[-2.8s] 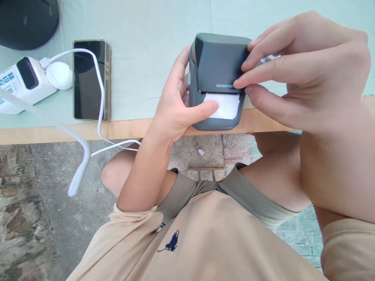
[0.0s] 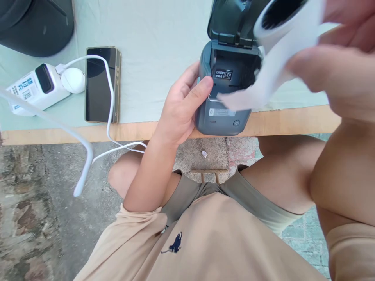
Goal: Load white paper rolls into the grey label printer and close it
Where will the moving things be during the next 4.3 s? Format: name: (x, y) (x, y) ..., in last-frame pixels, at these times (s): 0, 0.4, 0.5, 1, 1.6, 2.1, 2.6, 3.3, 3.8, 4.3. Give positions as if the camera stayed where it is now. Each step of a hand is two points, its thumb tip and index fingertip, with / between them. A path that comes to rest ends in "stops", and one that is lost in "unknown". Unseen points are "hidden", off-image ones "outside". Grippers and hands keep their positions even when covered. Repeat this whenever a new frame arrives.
thin white paper roll with wide dark core: hidden (355, 21) (357, 16) (320, 40) (320, 40) (320, 40) (320, 40) (320, 40) (320, 40) hidden
thick white paper roll with small core: hidden (280, 61) (280, 61) (280, 61) (310, 50) (360, 32) (251, 57) (230, 84) (231, 92) (234, 95)
left hand: (211, 71)/(228, 54) (214, 69)/(234, 65) (214, 70)/(233, 66) (215, 71)/(232, 64) (212, 75)/(232, 64) (213, 73)/(234, 66) (211, 73)/(228, 52) (212, 73)/(224, 60) (229, 104)/(223, 61) (230, 108)/(222, 61)

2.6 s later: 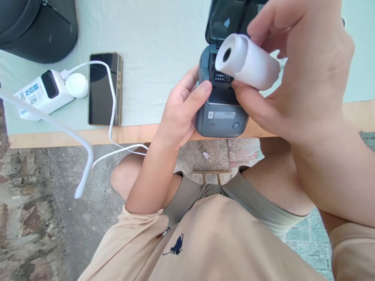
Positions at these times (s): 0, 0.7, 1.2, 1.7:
thick white paper roll with small core: (247, 62) (227, 88) (229, 96) (232, 98)
left hand: (209, 77)/(226, 57) (210, 77)/(222, 65) (227, 107)/(221, 65) (229, 111)/(220, 64)
right hand: (247, 83)/(246, 41) (245, 102)/(243, 95) (236, 110)/(249, 80) (303, 24)/outside

